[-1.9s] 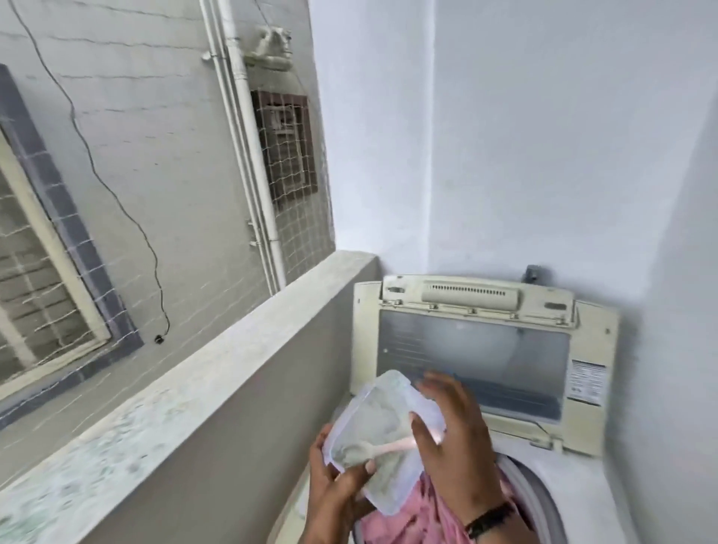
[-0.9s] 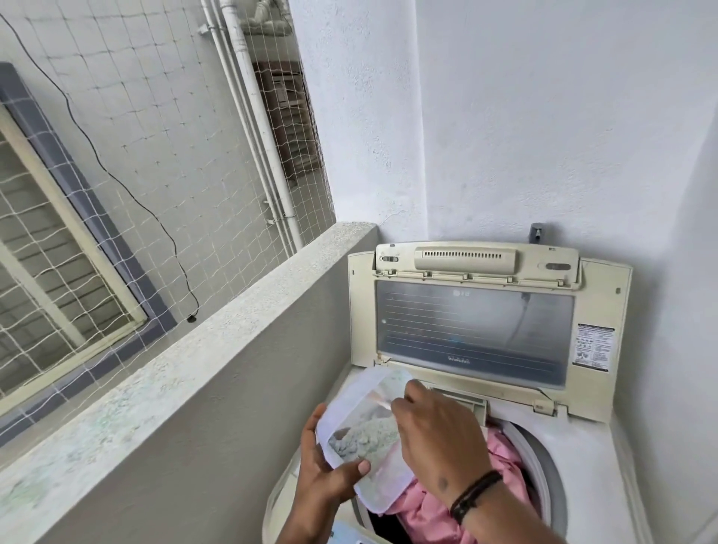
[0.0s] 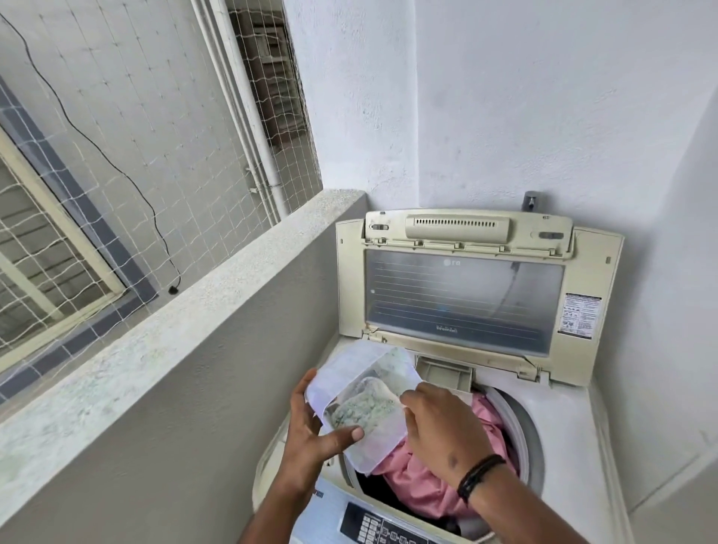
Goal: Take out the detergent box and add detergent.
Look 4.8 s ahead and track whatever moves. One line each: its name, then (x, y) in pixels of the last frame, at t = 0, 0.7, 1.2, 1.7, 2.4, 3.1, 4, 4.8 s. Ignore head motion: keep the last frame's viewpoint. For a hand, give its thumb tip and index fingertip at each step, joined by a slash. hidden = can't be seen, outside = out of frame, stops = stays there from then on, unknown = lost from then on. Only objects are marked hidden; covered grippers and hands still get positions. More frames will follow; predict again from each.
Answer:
translucent plastic detergent tub: (361, 405) (349, 398) (351, 383) (373, 346) (376, 368) (372, 377) (374, 379) (382, 400)
pale pink plastic spoon: (388, 395) (355, 432) (372, 402) (409, 351) (457, 374) (457, 387) (458, 364) (394, 408)
left hand: (367, 439)/(323, 373) (353, 433)/(307, 370) (345, 403)/(310, 375) (370, 351)/(338, 349) (378, 369)/(346, 374) (369, 386)/(343, 386) (367, 390)/(344, 382) (371, 419)/(343, 382)
right hand: (410, 399)/(402, 409) (375, 437)/(368, 454) (398, 411)/(387, 412) (435, 359)/(425, 355) (479, 388)/(472, 388) (473, 401)/(463, 392) (477, 379)/(471, 377) (407, 409)/(398, 411)

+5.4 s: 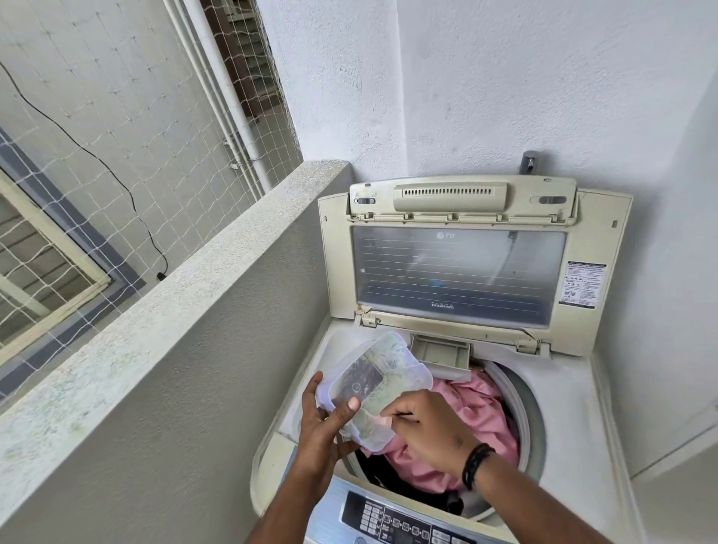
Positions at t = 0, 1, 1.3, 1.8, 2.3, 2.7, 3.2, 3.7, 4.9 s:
translucent plastic detergent tub: (374, 388) (359, 351) (368, 353) (374, 366) (370, 370) (370, 367) (377, 371) (380, 377) (359, 346)
pale pink plastic spoon: (379, 418) (429, 331) (465, 329) (458, 359) (455, 356) (457, 356) (411, 364) (391, 395) (409, 342)
left hand: (362, 406)/(331, 370) (356, 364)/(322, 354) (371, 361)/(331, 360) (370, 377)/(333, 368) (368, 381)/(336, 370) (365, 381)/(334, 368) (374, 392)/(335, 355) (365, 402)/(337, 349) (341, 354)/(326, 347)
right hand: (393, 416)/(380, 416) (462, 333)/(452, 330) (495, 336)/(487, 344) (475, 374)/(462, 368) (473, 369)/(457, 358) (476, 369)/(461, 358) (434, 371)/(424, 361) (406, 406)/(393, 396) (439, 348)/(431, 347)

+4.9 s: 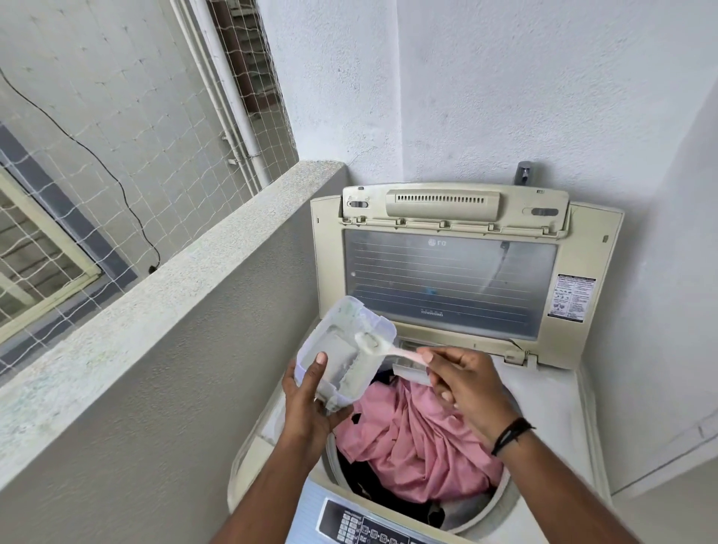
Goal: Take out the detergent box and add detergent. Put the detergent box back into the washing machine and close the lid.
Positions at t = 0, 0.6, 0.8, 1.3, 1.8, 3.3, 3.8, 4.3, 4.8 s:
translucent plastic detergent tub: (344, 352) (340, 368) (339, 370) (344, 373) (292, 382) outside outside outside hidden
pale pink plastic spoon: (395, 350) (452, 364) (444, 370) (447, 350) (330, 383) outside outside outside hidden
left hand: (325, 360)/(311, 351) (323, 379)/(314, 372) (321, 383)/(311, 373) (319, 377)/(308, 372) (237, 380)/(254, 378) outside outside (98, 380)/(105, 371) (376, 394)/(380, 387)
right hand: (424, 357)/(416, 356) (464, 372)/(458, 366) (461, 385)/(448, 371) (468, 369)/(458, 354) (347, 364)/(347, 339) outside outside (129, 358)/(146, 341) (419, 394)/(419, 386)

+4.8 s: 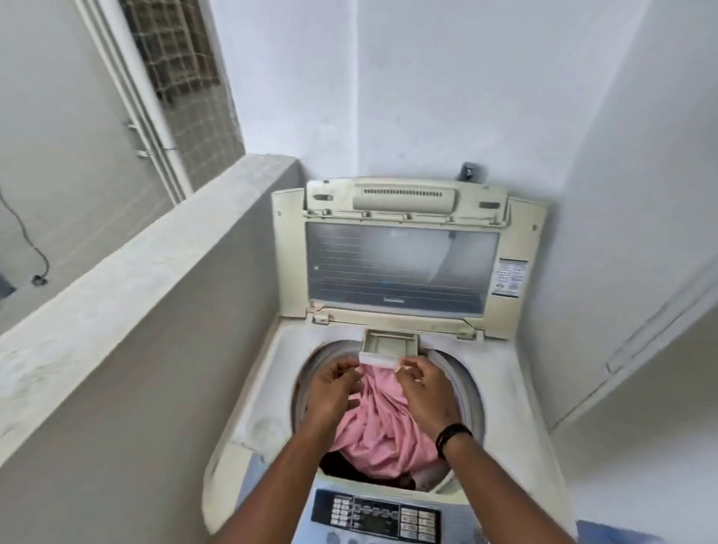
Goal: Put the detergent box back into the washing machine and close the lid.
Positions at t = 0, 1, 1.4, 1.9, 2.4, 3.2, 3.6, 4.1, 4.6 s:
washing machine detergent drawer: (388, 349) (396, 335) (395, 333) (396, 331) (396, 333) (397, 333) (397, 333) (397, 333) hidden
washing machine lid with window: (402, 260) (402, 260) (402, 260) (402, 260) (402, 260) (402, 260) (401, 259) (401, 265) (393, 346)
left hand: (359, 376)/(363, 369) (372, 374)/(370, 353) (376, 366)/(368, 341) (383, 357)/(369, 333) (381, 355)/(367, 332) (348, 240)/(335, 241) (346, 224)/(328, 176) (336, 237)/(319, 189) (308, 370)/(339, 360)
right hand: (399, 371)/(397, 364) (418, 354)/(415, 356) (414, 345)/(419, 349) (420, 345)/(418, 343) (417, 338)/(417, 344) (448, 244)/(452, 242) (458, 228)/(481, 180) (465, 223)/(485, 197) (469, 391)/(438, 374)

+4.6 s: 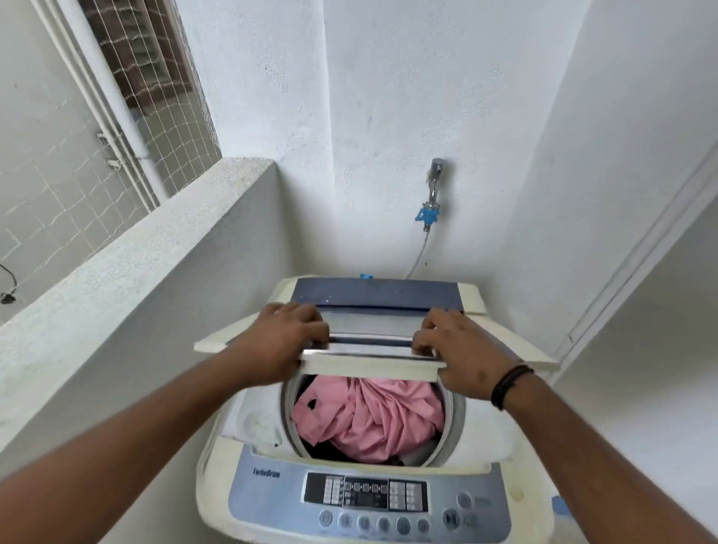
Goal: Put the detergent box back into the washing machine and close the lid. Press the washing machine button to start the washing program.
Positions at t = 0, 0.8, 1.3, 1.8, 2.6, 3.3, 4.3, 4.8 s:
washing machine lid with window: (372, 331) (366, 379) (363, 388) stops
left hand: (292, 358)/(321, 346) (320, 464)/(320, 442) (334, 491)/(325, 435) outside/(323, 436) outside/(320, 434) outside/(321, 434) stops
right hand: (444, 365)/(415, 352) (425, 471)/(415, 466) (449, 543)/(453, 496) outside/(462, 512) outside/(461, 501) outside/(451, 515) outside/(332, 535) outside

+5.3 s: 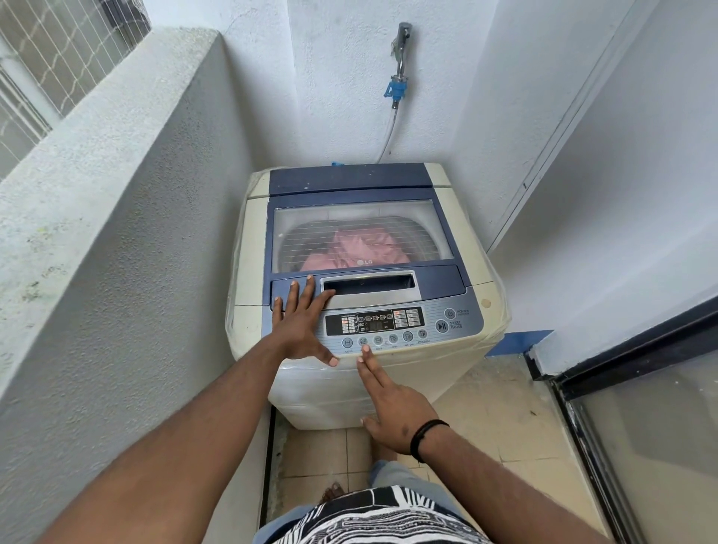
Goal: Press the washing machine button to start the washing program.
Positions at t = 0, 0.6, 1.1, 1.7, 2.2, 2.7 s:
right hand: (365, 417)/(360, 355) (397, 387)/(405, 331) (428, 382)/(440, 325) (444, 362)/(459, 317) (434, 383)/(461, 331) (444, 359)/(455, 329)

